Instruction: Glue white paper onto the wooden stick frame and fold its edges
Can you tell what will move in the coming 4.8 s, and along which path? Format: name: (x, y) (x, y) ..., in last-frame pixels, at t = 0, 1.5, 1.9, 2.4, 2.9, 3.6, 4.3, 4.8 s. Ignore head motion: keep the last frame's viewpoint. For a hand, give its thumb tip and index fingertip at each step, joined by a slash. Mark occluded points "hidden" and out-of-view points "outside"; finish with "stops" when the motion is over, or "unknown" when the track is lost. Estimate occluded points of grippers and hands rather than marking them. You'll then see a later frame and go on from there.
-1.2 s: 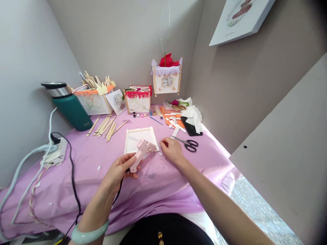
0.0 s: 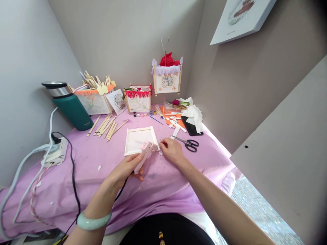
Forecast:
pink hot glue gun: (146, 153) (144, 152) (145, 152) (146, 152) (139, 150) (96, 139) (86, 150) (86, 150)
thin wooden stick: (121, 127) (121, 127) (121, 127) (121, 127) (121, 127) (121, 127) (137, 125) (150, 123)
left hand: (146, 154)/(146, 163) (145, 153)/(145, 162) (147, 151)/(147, 161) (146, 152)/(145, 162) (138, 151)/(137, 162) (99, 144)/(91, 140) unknown
right hand: (162, 144)/(161, 146) (162, 144)/(160, 146) (162, 144)/(161, 146) (162, 144)/(161, 146) (160, 145)/(160, 146) (171, 138)/(169, 140) (171, 141)/(170, 142) (161, 138)/(160, 138)

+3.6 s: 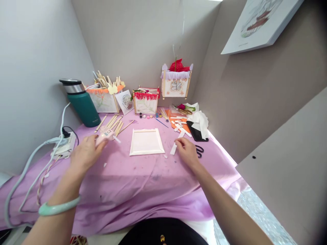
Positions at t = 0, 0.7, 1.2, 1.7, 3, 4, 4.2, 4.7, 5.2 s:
pink hot glue gun: (104, 137) (94, 146) stops
thin wooden stick: (126, 127) (143, 126) (158, 125) (172, 137) (167, 137) stops
right hand: (177, 142)/(175, 144) (177, 145)/(175, 146) (168, 141)/(166, 140) (168, 139)/(167, 144) (163, 141)/(164, 147) stops

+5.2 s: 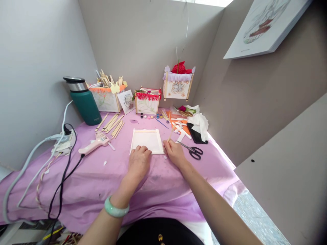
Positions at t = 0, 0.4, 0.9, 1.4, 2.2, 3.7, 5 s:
stick frame covered with white paper: (147, 142) (147, 142) (148, 141) (138, 151) (142, 156) (150, 150) (150, 149)
thin wooden stick: (170, 137) (178, 135) (174, 143) stops
left hand: (149, 154)/(151, 155) (143, 149)/(145, 147) (131, 145)/(131, 145) (135, 128)/(139, 128) (124, 146)/(124, 146) (141, 165)/(142, 166) (143, 160)/(145, 162)
right hand: (164, 141)/(164, 148) (175, 140)/(180, 149) (164, 147)/(167, 151) (171, 141)/(173, 133) (161, 146)/(160, 146) (157, 166)/(159, 166) (149, 165)/(149, 165)

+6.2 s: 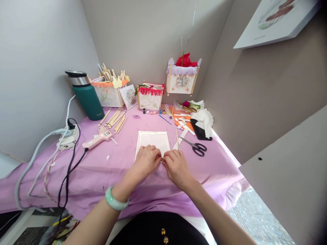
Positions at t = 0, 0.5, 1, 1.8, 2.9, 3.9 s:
left hand: (161, 157)/(160, 158) (164, 158)/(162, 158) (166, 157)/(165, 159) (134, 159)/(136, 160) (137, 160)/(138, 161) (134, 162)/(136, 163)
right hand: (164, 160)/(163, 161) (176, 160)/(177, 160) (173, 160)/(174, 164) (142, 161)/(143, 162) (142, 157)/(143, 158) (173, 161)/(170, 162)

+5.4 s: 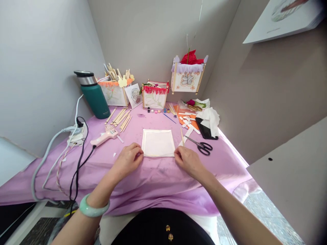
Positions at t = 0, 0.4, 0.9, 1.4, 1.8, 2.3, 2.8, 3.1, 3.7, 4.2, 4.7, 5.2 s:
pink hot glue gun: (106, 137) (106, 137) (106, 137) (110, 132) (188, 176) (170, 169) (158, 163) (157, 164) (157, 164) (161, 164) (168, 164) (176, 165)
left hand: (142, 154)/(143, 156) (142, 152)/(142, 155) (124, 142)/(125, 139) (111, 137)/(107, 130) (176, 189)/(179, 178) (145, 162)/(145, 158) (143, 165)/(144, 160) stops
right hand: (178, 154)/(176, 156) (178, 154)/(177, 156) (181, 153)/(180, 155) (184, 154)/(183, 156) (174, 180)/(167, 170) (164, 172)/(160, 173) (153, 167)/(149, 175) (151, 167)/(149, 176) (151, 167)/(149, 175) (155, 167)/(155, 177) (161, 167)/(162, 177) (170, 168)/(170, 178)

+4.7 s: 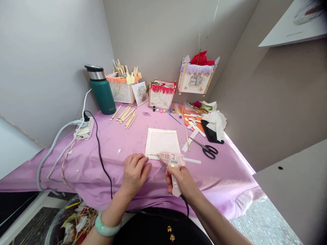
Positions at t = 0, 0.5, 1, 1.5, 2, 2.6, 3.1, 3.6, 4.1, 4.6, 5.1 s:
pink hot glue gun: (173, 164) (182, 166) (191, 168) (200, 170) (201, 170) (194, 170) (190, 169) (189, 170) (165, 145) (118, 129) (120, 130)
left hand: (148, 164)/(149, 159) (148, 164)/(149, 159) (148, 164)/(149, 159) (148, 164)/(148, 159) (148, 164)/(148, 159) (148, 164)/(148, 159) (148, 164)/(149, 159) (148, 164)/(149, 160) (166, 162)/(166, 158) (120, 132)/(114, 132) (144, 158)/(145, 159)
right hand: (166, 167)/(166, 177) (175, 169)/(175, 178) (184, 169)/(184, 180) (192, 171)/(192, 182) (193, 170)/(193, 182) (186, 171)/(186, 183) (183, 170)/(185, 186) (181, 172)/(186, 191) (167, 153)/(159, 151) (191, 165)/(188, 165) (185, 161)/(182, 161)

